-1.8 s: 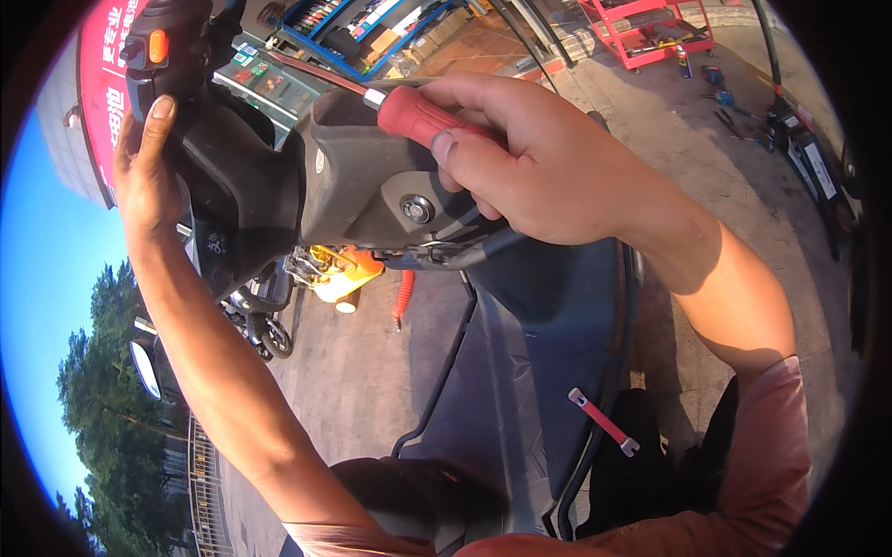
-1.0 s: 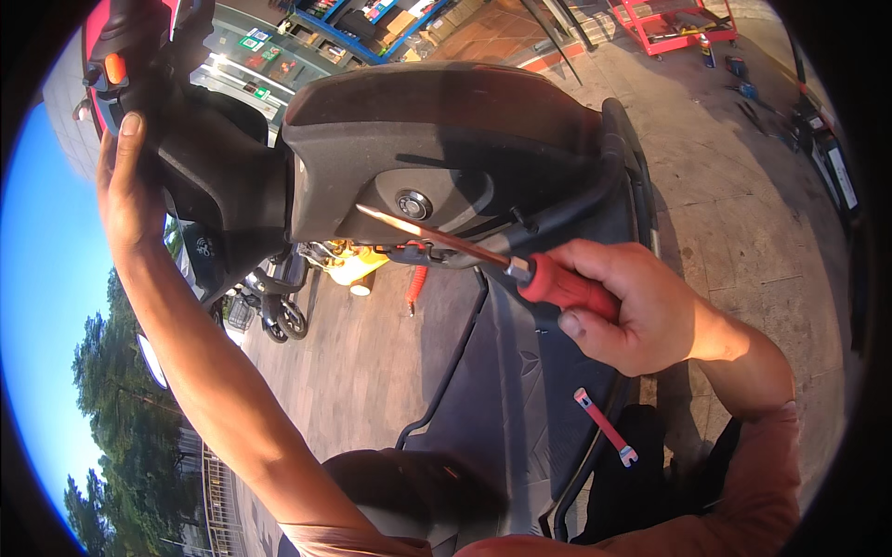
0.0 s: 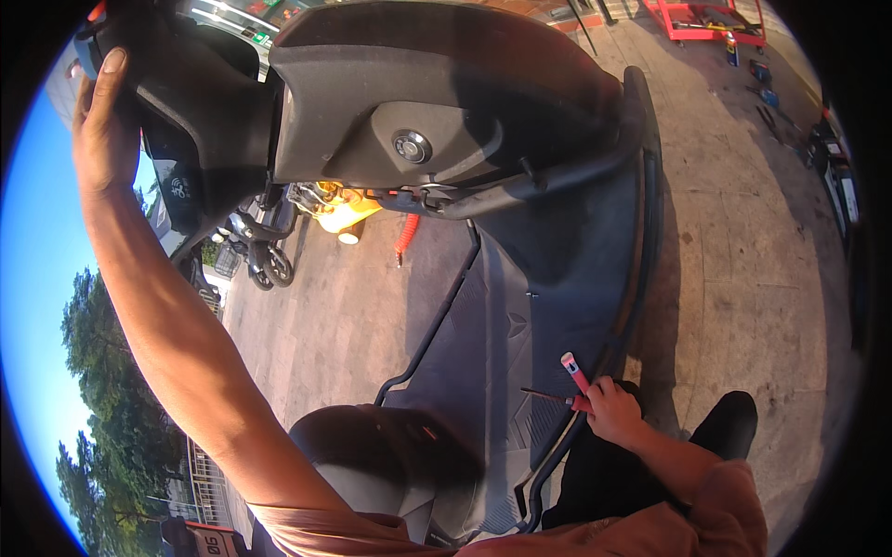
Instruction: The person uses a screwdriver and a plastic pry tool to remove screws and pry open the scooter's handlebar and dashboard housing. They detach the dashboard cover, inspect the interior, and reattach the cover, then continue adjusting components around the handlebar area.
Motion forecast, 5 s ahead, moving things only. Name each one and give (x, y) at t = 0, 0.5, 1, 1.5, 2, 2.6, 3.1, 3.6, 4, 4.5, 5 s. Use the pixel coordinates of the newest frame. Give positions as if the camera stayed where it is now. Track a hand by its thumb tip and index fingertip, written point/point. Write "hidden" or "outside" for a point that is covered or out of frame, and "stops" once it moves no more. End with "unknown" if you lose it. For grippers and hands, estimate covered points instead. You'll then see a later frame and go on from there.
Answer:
red-handled flathead screwdriver: (578, 404) (552, 369) (547, 351) (581, 368) (634, 377) (646, 398) (647, 367) (632, 364) (627, 370) (621, 369) (616, 377)
red plastic pry tool: (581, 382) (564, 368) (546, 354) (570, 350) stops
left hand: (114, 59)/(123, 46) (112, 65)/(112, 64) (99, 78)/(114, 60) (56, 153)/(81, 114) (39, 203)/(59, 164) (32, 276)/(46, 214) (46, 188)/(67, 156) (53, 183)/(76, 152) (51, 202)/(70, 164) (51, 173)/(77, 139) (34, 185)/(68, 144)
right hand: (589, 414)/(591, 398) (575, 379)/(570, 367) (559, 362)/(561, 348) (593, 379)/(591, 363) (644, 392)/(639, 379) (653, 417)/(644, 406) (655, 384)/(650, 372) (639, 382)/(633, 366) (635, 386)/(629, 372) (630, 386)/(619, 373) (626, 393)/(619, 380)

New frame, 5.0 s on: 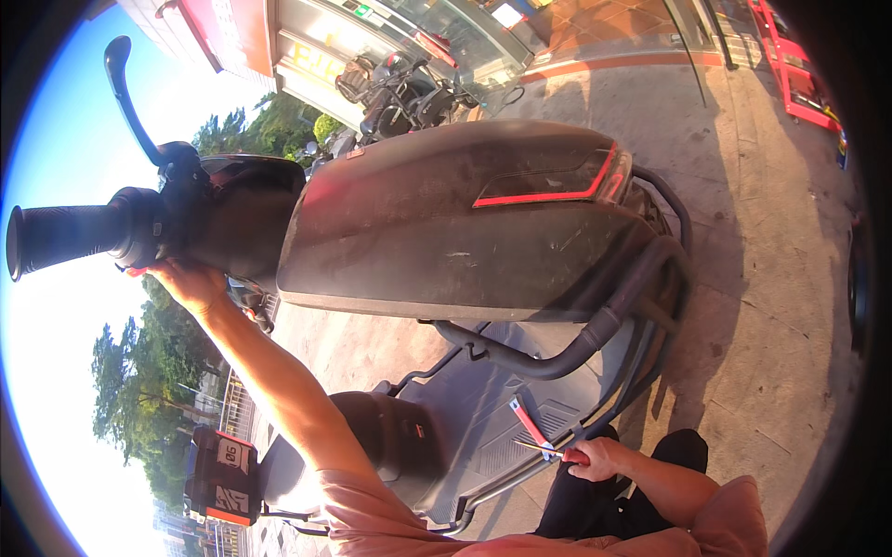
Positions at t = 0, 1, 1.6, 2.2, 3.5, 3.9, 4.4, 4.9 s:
red-handled flathead screwdriver: (571, 455) (549, 491) outside (679, 539) (293, 137) (285, 116) (288, 125) (286, 123)
left hand: (135, 274)/(152, 211) (138, 310)/(149, 245) (180, 248)/(203, 230) (205, 226)/(213, 213) (273, 240)/(275, 221) (273, 239)/(274, 223) (268, 248)/(272, 226) (270, 247)/(274, 230)
right hand: (570, 473)/(576, 458) (542, 504)/(548, 496) outside (653, 554)/outside (264, 183)/(293, 155) (260, 165)/(308, 145) (260, 185)/(297, 158) (256, 179)/(301, 152)

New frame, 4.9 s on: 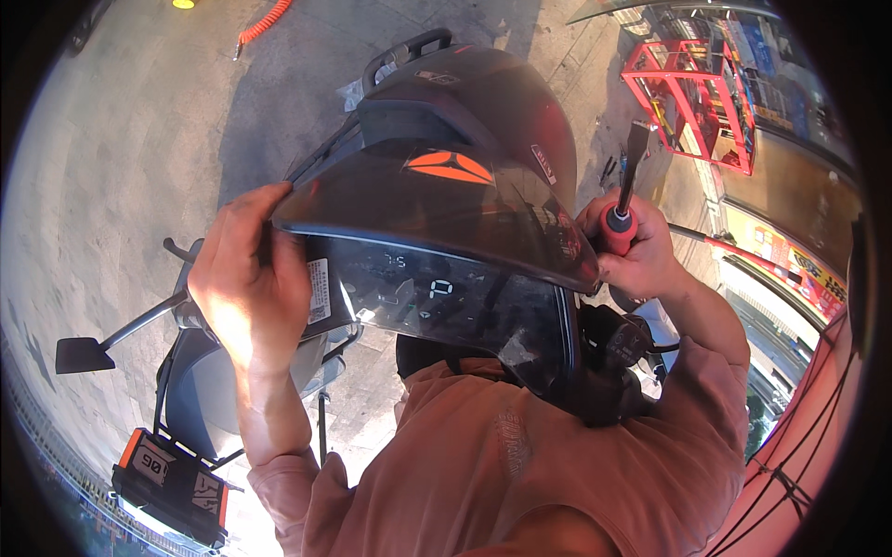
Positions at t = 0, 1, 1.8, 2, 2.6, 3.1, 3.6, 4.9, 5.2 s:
red-handled flathead screwdriver: (619, 224) (771, 266) (589, 361) (574, 364) (546, 360) (427, 385) (435, 413) (466, 277) (485, 287)
left hand: (269, 224)/(277, 189) (509, 340)/(583, 330) (515, 329)/(532, 333) (446, 322)/(437, 321) (451, 282)/(438, 296) (456, 281)/(439, 294) (459, 280)/(443, 296) (449, 269)/(403, 290) (455, 291)/(437, 312)
right hand: (582, 276)/(587, 227) (763, 265)/(754, 258) (590, 352)/(585, 360) (568, 362)/(564, 369) (538, 359)/(537, 363) (428, 403)/(424, 386) (435, 426)/(431, 420) (462, 289)/(462, 268) (479, 297)/(487, 279)

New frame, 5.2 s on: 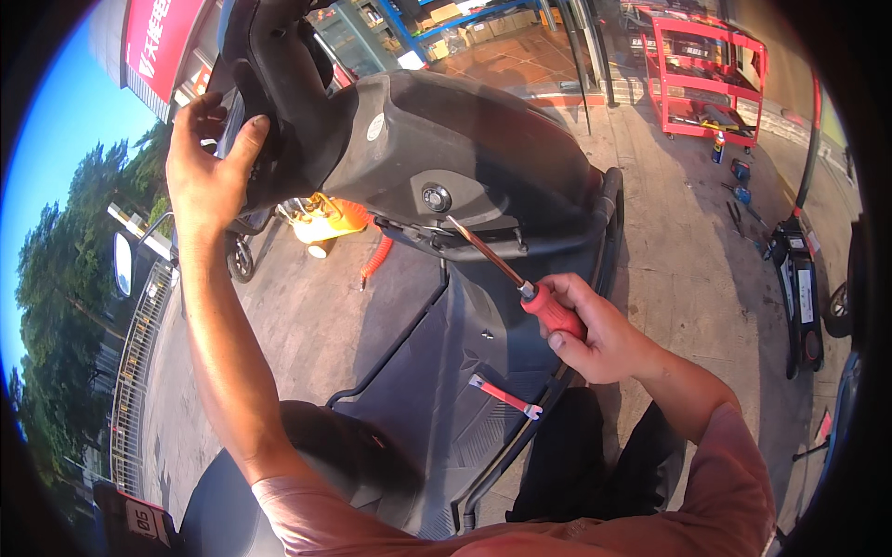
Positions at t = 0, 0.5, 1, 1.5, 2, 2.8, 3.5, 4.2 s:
red-handled flathead screwdriver: (542, 304) (427, 224) (404, 156) (395, 142) (365, 126) (312, 136) (279, 138) (276, 124)
left hand: (262, 121)/(217, 99) (291, 106)/(237, 24) (281, 82)/(231, 20) (248, 53)/(228, 14) (256, 52)/(246, 2) (274, 44)/outside (275, 37)/outside (275, 37)/outside
right hand: (549, 334)/(532, 284) (442, 259)/(421, 230) (430, 195)/(399, 169) (418, 184)/(390, 166) (387, 176)/(367, 158) (304, 185)/(306, 180) (265, 192)/(272, 173) (255, 163)/(259, 153)

